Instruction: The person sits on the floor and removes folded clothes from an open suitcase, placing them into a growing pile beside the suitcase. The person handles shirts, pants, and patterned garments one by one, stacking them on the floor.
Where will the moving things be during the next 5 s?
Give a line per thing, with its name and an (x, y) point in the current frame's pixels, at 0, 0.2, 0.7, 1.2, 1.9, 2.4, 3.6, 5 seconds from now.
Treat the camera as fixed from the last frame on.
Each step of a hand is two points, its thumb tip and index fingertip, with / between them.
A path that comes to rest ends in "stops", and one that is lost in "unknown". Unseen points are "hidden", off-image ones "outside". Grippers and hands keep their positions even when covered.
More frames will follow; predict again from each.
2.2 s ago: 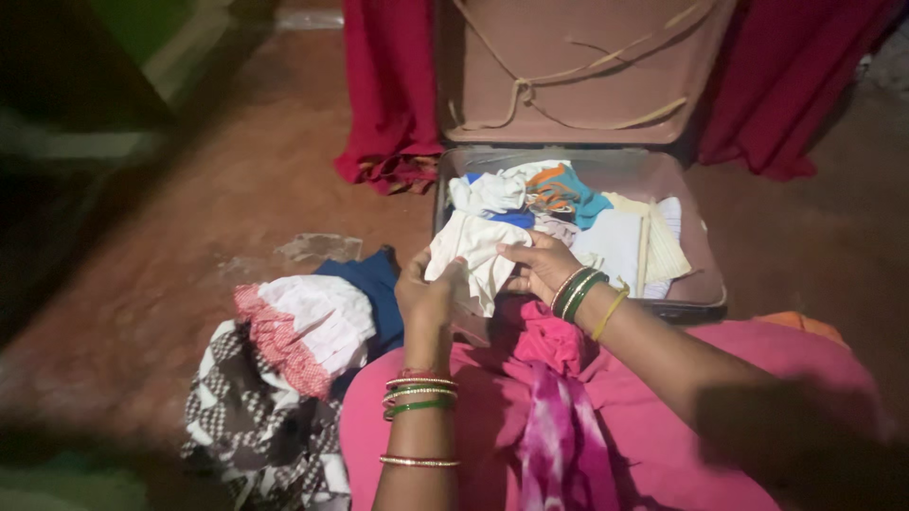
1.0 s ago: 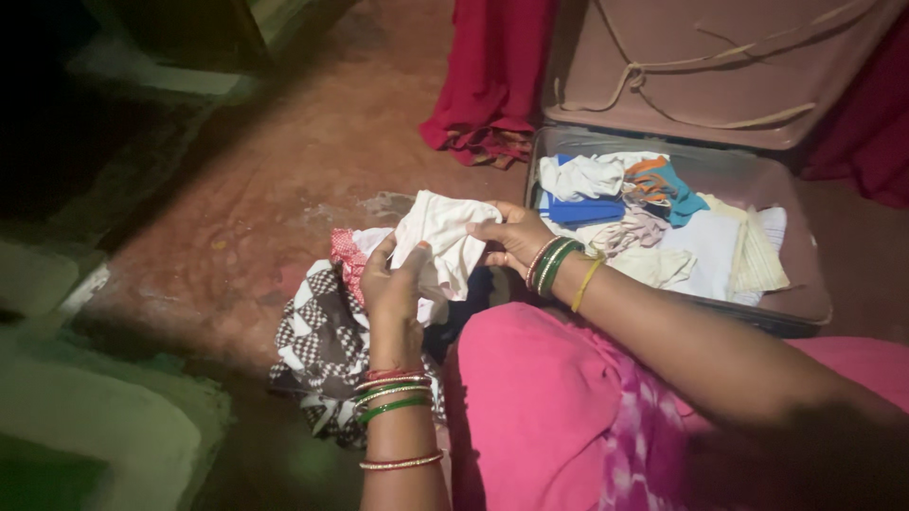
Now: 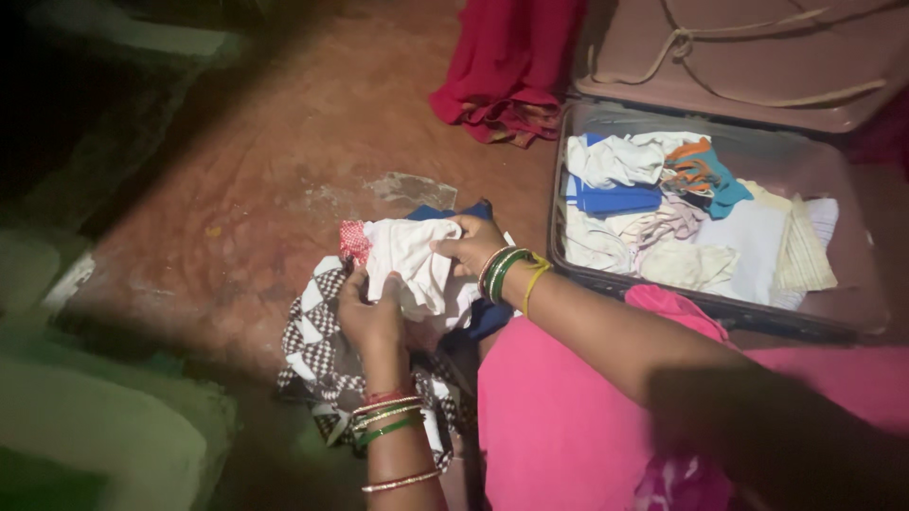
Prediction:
small white folded garment: (596, 246) (596, 246) (596, 246) (596, 246) (596, 246) (596, 246) (596, 246) (612, 236)
left hand: (395, 275)/(367, 267) (401, 286)/(372, 279) (417, 284)/(384, 255) (430, 300)/(396, 270) (436, 301)/(407, 263) (462, 269)/(424, 230) (649, 238)/(631, 199) (628, 251)/(600, 215)
right hand: (432, 243)/(435, 227) (431, 251)/(439, 229) (438, 248)/(436, 215) (425, 292)/(410, 258) (433, 281)/(422, 249) (464, 251)/(458, 221) (655, 234)/(648, 195) (630, 251)/(639, 244)

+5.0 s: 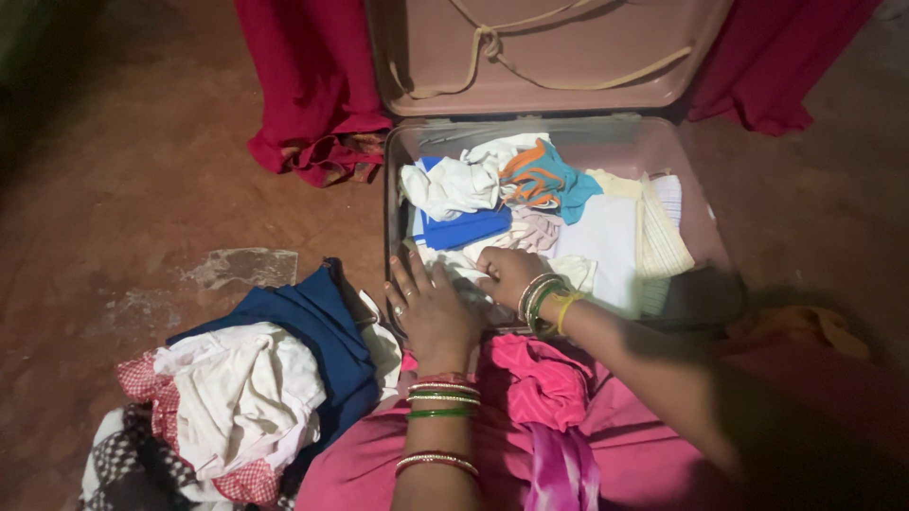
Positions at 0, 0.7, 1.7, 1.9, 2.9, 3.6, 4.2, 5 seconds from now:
small white folded garment: (460, 270) (476, 272) (453, 264) (444, 258) (454, 289) (220, 408) (226, 405) (223, 379)
left hand: (470, 294)/(432, 259) (478, 285)/(460, 265) (440, 261)/(437, 239) (422, 254)/(434, 243) (427, 286)/(402, 273) (156, 428)/(127, 437) (163, 435)/(150, 442) (233, 424)/(178, 407)
right hand: (480, 285)/(488, 272) (493, 264)/(484, 255) (464, 268)/(457, 224) (452, 286)/(444, 238) (438, 264)/(427, 239) (252, 367)/(239, 356) (233, 362)/(240, 348) (251, 420)/(209, 390)

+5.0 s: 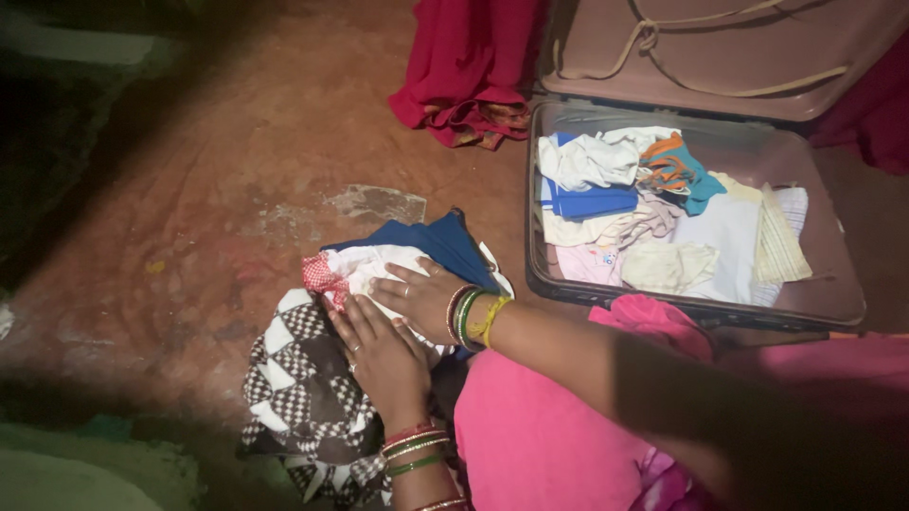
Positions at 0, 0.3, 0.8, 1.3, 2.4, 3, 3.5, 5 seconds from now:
left hand: (397, 318)/(356, 294) (401, 322)/(358, 297) (416, 303)/(370, 282) (424, 306)/(374, 287) (421, 305)/(370, 281) (429, 298)/(375, 266) (464, 294)/(407, 254) (582, 267)/(526, 221)
right hand: (399, 323)/(370, 291) (406, 327)/(382, 289) (411, 321)/(380, 282) (418, 324)/(388, 290) (422, 328)/(384, 280) (429, 319)/(393, 261) (460, 306)/(429, 256) (567, 286)/(547, 227)

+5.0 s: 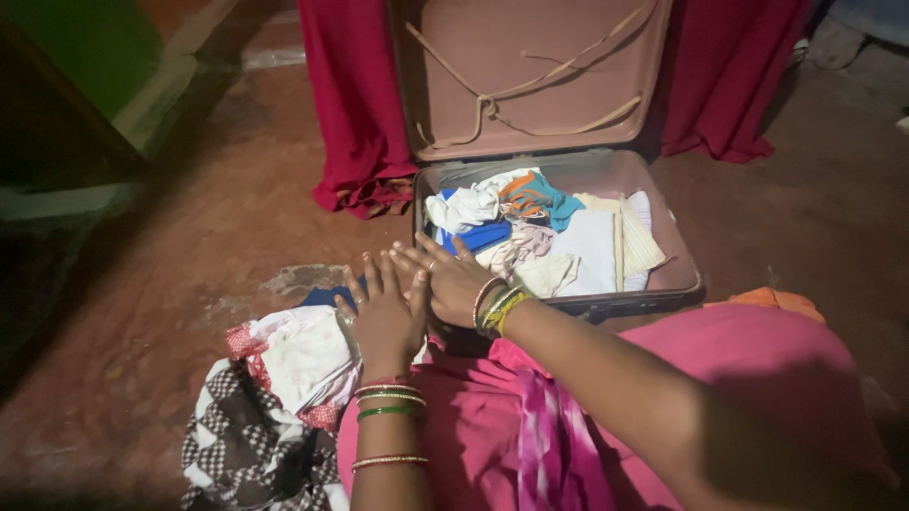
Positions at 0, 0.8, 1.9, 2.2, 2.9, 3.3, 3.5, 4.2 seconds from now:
left hand: (423, 276)/(381, 252) (478, 266)/(435, 235) (534, 264)/(500, 231) (547, 262)/(513, 229) (564, 246)/(537, 206) (557, 246)/(534, 206) stops
right hand: (418, 294)/(396, 252) (468, 283)/(446, 236) (544, 283)/(514, 234) (553, 275)/(527, 228) (560, 263)/(546, 208) (558, 262)/(545, 208) (558, 267)/(542, 213) (553, 271)/(545, 228)

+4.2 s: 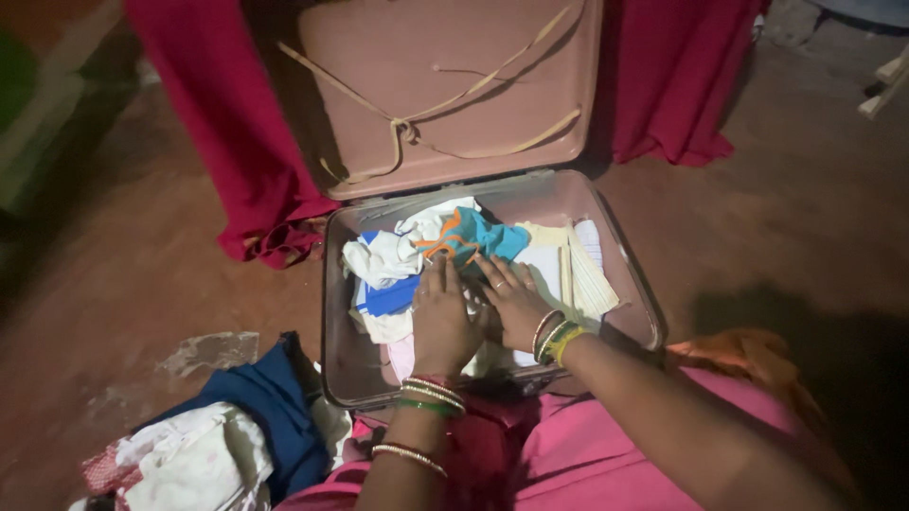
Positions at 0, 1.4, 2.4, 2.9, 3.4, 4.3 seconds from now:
teal garment with orange trim: (473, 237) (445, 321) (426, 320) (430, 320) (426, 328) (335, 381)
left hand: (483, 311)/(447, 261) (447, 355)/(431, 333) (398, 314)/(389, 288) (382, 315)/(372, 296) (376, 336)/(350, 314) (271, 431)/(263, 428)
right hand: (490, 332)/(476, 280) (461, 328)/(447, 304) (457, 311)/(460, 332) (475, 290)/(465, 292) (474, 294)/(474, 291) (355, 345)/(357, 335)

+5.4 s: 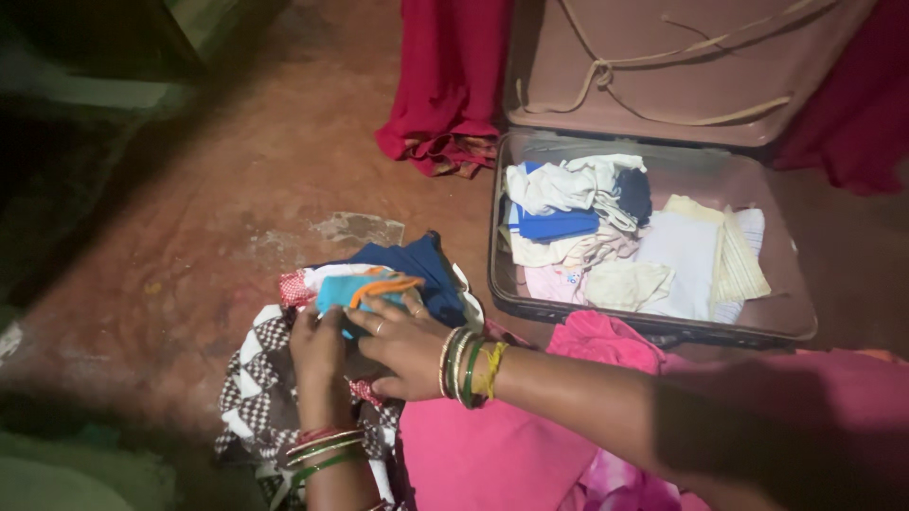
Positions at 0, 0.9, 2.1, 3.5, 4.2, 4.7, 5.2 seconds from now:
teal garment with orange trim: (364, 295) (355, 317) stops
left hand: (336, 304)/(329, 295) (396, 329)/(348, 303) (533, 297)/(472, 228) (648, 242)/(627, 194) (629, 246)/(616, 202) (630, 250)/(617, 205) (638, 259)/(619, 213)
right hand: (388, 391)/(376, 354) (417, 354)/(374, 303) (539, 306)/(497, 237) (645, 247)/(641, 196) (624, 257)/(625, 207) (631, 262)/(627, 213) (636, 265)/(634, 216)

